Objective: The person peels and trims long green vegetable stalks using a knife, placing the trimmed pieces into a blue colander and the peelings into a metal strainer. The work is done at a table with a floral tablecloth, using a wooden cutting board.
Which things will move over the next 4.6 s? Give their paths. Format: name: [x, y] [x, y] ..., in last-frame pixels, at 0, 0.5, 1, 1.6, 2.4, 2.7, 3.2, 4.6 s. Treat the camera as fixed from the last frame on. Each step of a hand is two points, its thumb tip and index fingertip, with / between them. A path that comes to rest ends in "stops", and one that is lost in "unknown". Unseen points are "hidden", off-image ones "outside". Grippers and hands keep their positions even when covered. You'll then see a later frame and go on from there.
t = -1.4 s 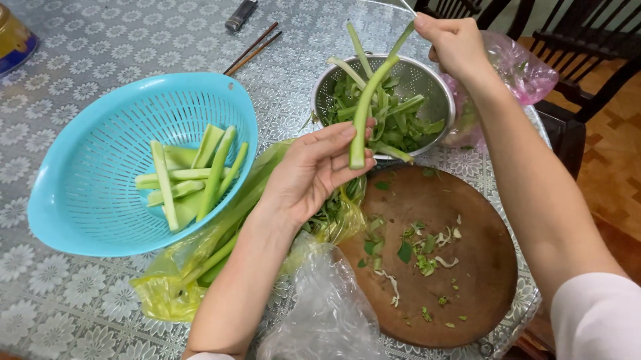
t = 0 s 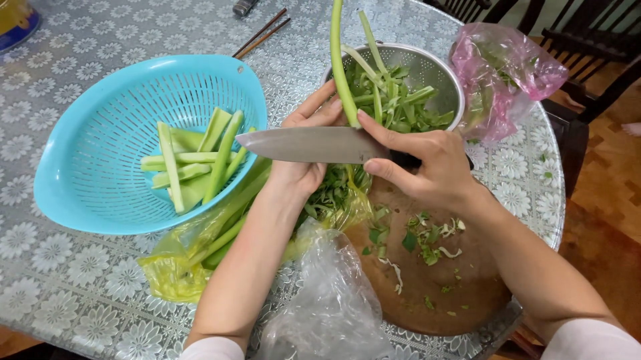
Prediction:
long green vegetable stalk: [338, 65] [377, 82] [352, 70] [329, 54] [374, 96] [382, 118] [322, 66] [363, 111]
black-handled kitchen knife: [335, 146] [423, 6] [412, 15] [344, 142] [432, 19] [405, 17] [388, 47] [404, 19]
left hand: [340, 103]/[342, 77] [369, 136]/[374, 105] [343, 127]/[369, 90] [345, 99]/[333, 71] [369, 140]/[379, 106] [369, 145]/[388, 119] [333, 99]/[337, 75] [343, 142]/[362, 108]
right hand: [368, 164]/[362, 120] [436, 24]/[424, 14] [426, 30]/[432, 30] [386, 162]/[375, 108] [437, 25]/[446, 63] [417, 32]/[416, 58] [405, 62]/[413, 49] [417, 32]/[429, 66]

